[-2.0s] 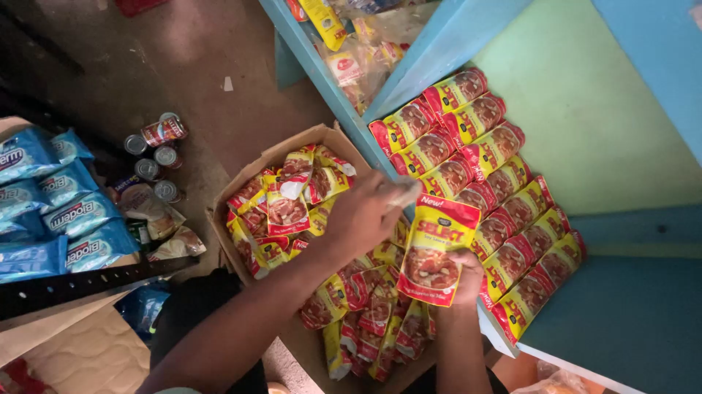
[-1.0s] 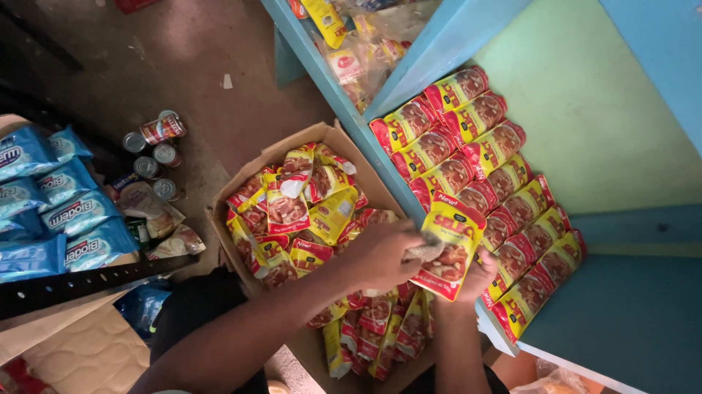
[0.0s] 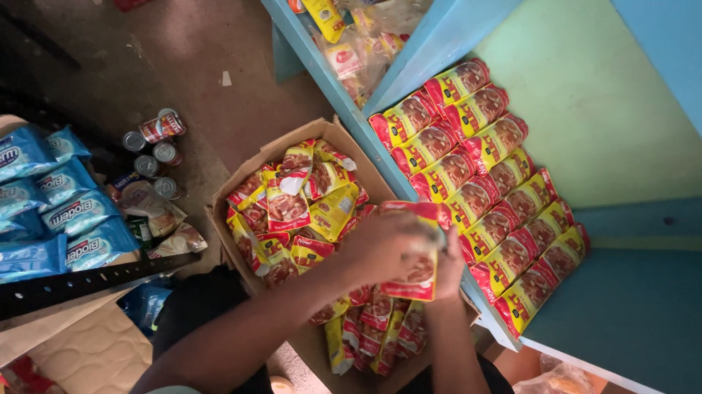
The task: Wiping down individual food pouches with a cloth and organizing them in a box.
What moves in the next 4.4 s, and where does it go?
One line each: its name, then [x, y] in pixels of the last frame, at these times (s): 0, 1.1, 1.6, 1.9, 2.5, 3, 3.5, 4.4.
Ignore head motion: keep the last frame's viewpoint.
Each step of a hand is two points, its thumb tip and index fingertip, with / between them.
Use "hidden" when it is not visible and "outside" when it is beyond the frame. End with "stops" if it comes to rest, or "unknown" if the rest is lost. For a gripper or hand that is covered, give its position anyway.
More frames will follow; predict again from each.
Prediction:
yellow and red sauce pouch: [417, 254] [402, 244] [431, 245] [459, 242] [438, 217] [456, 216] [427, 221] [407, 220]
beige striped cloth: [428, 235] [422, 260] [405, 224] [408, 254] [403, 207] [427, 240] [410, 207] [410, 231]
left hand: [420, 249]/[432, 243] [410, 271]/[425, 264] [410, 225]/[408, 213] [438, 232]/[438, 222] [409, 209]/[412, 194] [417, 254]/[426, 244] [403, 228]/[411, 215] [399, 248]/[419, 236]
right hand: [454, 223]/[409, 213] [447, 228]/[408, 217] [456, 239]/[441, 213] [489, 246]/[469, 215] [444, 239]/[438, 225] [452, 234]/[449, 216] [440, 240]/[428, 221] [446, 228]/[418, 208]

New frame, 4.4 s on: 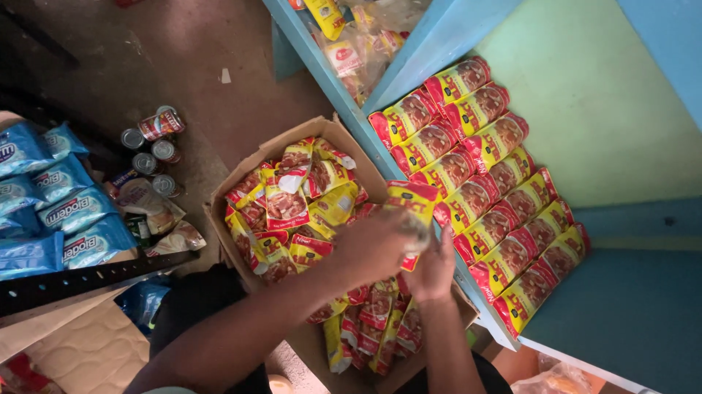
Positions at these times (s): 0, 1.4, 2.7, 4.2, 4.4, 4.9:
yellow and red sauce pouch: [409, 219] [435, 224] [433, 230] [412, 224] stops
beige striped cloth: [412, 231] [425, 258] [395, 219] [411, 210] [432, 266] [431, 265]
left hand: [401, 248]/[421, 236] [413, 273]/[420, 261] [421, 222]/[417, 210] [405, 226]/[422, 207] [433, 282]/[437, 265] [425, 275]/[431, 266]
right hand: [449, 228]/[420, 207] [466, 229]/[453, 203] [446, 237]/[441, 223] [467, 233]/[413, 211] [461, 234]/[422, 238] [458, 240]/[423, 241]

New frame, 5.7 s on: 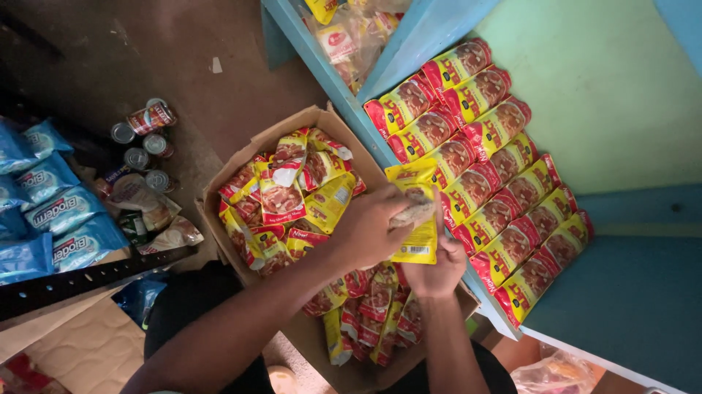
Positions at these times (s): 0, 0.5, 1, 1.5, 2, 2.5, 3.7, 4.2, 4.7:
yellow and red sauce pouch: [416, 213] [418, 212] [427, 211] [448, 210] [428, 214] [427, 213] [413, 242] [400, 246] [410, 222]
beige striped cloth: [412, 209] [414, 210] [407, 201] [412, 240] [389, 203] [407, 207] [396, 215] [401, 211] [350, 155]
left hand: [409, 223]/[413, 211] [413, 227]/[415, 211] [409, 209]/[414, 190] [420, 242]/[421, 229] [399, 201]/[396, 197] [410, 221]/[404, 205] [406, 171]/[412, 165] [412, 207]/[396, 200] [368, 150]/[363, 144]
right hand: [447, 238]/[431, 188] [442, 247]/[439, 185] [461, 244]/[439, 197] [477, 243]/[466, 205] [461, 247]/[444, 209] [458, 247]/[439, 205] [402, 239]/[417, 192] [404, 231]/[404, 208] [426, 211]/[431, 189]

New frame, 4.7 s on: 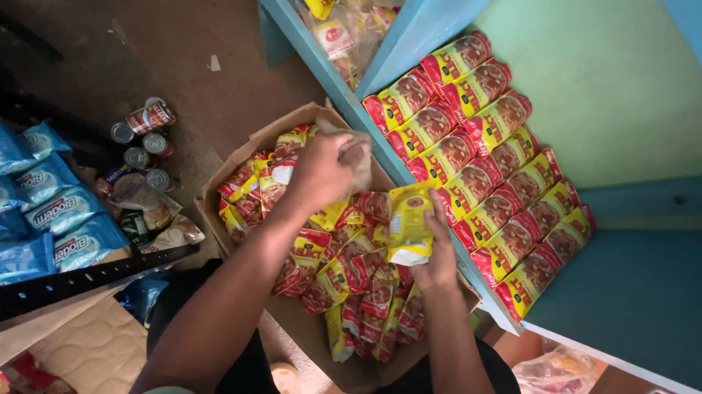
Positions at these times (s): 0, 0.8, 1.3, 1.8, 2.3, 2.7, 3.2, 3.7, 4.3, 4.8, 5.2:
yellow and red sauce pouch: [411, 222] [414, 234] [415, 241] [420, 234] [401, 242] [413, 244] [405, 239] [411, 223] [410, 223] [403, 231] [409, 229]
beige striped cloth: [351, 155] [402, 259] [393, 236] [390, 214] [395, 190] [397, 195] [410, 191] [389, 161] [410, 198] [401, 187] [409, 193]
left hand: [369, 150]/[364, 145] [407, 222]/[431, 197] [395, 208]/[397, 163] [379, 186]/[361, 187] [402, 153]/[401, 145] [391, 173]/[387, 155] [406, 206]/[412, 185] [385, 182]/[382, 141] [401, 221]/[413, 196] [382, 218]/[403, 188] [387, 212]/[406, 181]
right hand: [427, 211]/[432, 189] [439, 219]/[405, 213] [463, 222]/[419, 207] [468, 223]/[436, 196] [459, 215]/[404, 199] [431, 225]/[407, 213] [442, 213]/[407, 204] [450, 218]/[428, 182] [443, 227]/[418, 203] [426, 239]/[408, 208] [434, 238]/[422, 204]

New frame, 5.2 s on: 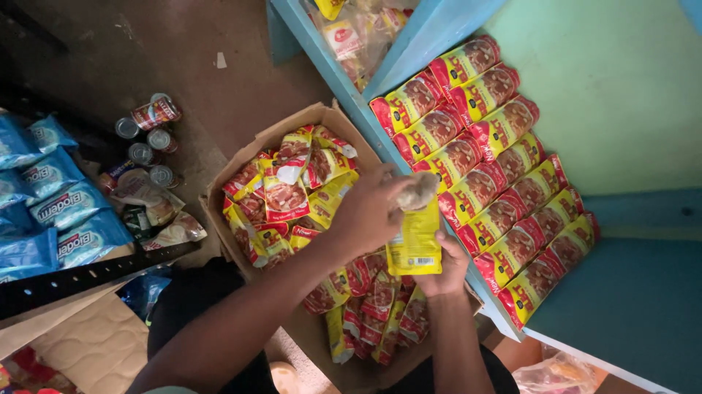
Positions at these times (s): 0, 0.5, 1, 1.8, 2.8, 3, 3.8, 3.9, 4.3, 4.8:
yellow and red sauce pouch: [415, 228] [423, 231] [423, 229] [401, 250] [438, 226] [417, 235] [408, 244] stops
beige striped cloth: [416, 192] [403, 192] [392, 164] [433, 221] [416, 209] [411, 188] [433, 213] [433, 211] [429, 215] [431, 218]
left hand: [394, 211]/[413, 180] [398, 202]/[408, 169] [383, 173]/[405, 143] [413, 227]/[430, 221] [405, 222]/[418, 195] [401, 207]/[414, 178] [415, 228]/[435, 213] [414, 221]/[428, 210] [401, 225]/[426, 217] [408, 223]/[429, 225]
right hand: [439, 237]/[427, 203] [433, 252]/[431, 216] [427, 235]/[431, 213] [407, 244]/[410, 220] [469, 218]/[445, 203] [447, 219]/[421, 206] [439, 220]/[414, 212] [448, 216]/[414, 208] [458, 213]/[413, 198] [468, 220]/[427, 198]

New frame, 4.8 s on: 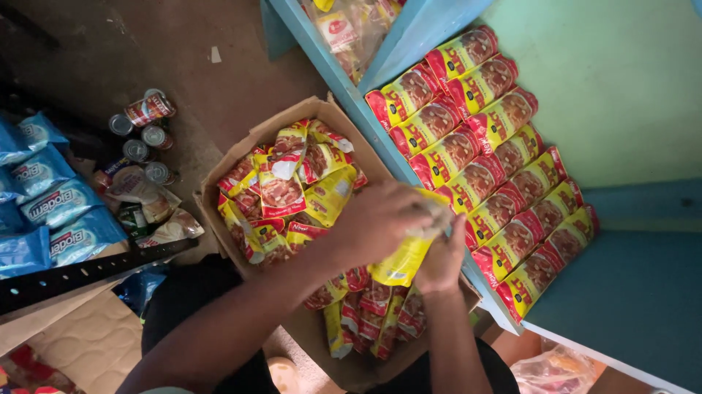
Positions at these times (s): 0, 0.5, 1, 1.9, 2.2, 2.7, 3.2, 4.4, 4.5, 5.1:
yellow and red sauce pouch: [408, 241] [471, 218] [476, 211] [457, 212] [425, 216] [465, 209] [421, 222] [463, 212] [470, 210] [463, 215]
beige striped cloth: [430, 217] [388, 212] [404, 248] [422, 204] [400, 182] [422, 224] [404, 183] [438, 227] [441, 231] [440, 232]
left hand: [407, 222]/[428, 224] [397, 190]/[391, 176] [425, 216]/[414, 199] [426, 219]/[434, 189] [409, 195]/[410, 170] [419, 241]/[432, 223] [404, 198]/[411, 175] [429, 246]/[450, 228] [430, 253]/[449, 236] [427, 253]/[451, 237]
right hand: [467, 218]/[426, 196] [512, 221]/[495, 192] [475, 232]/[477, 206] [446, 219]/[445, 209] [409, 224]/[416, 211] [469, 212]/[453, 202] [427, 218]/[412, 212] [458, 211]/[456, 203] [467, 213]/[467, 202] [468, 212]/[476, 202]

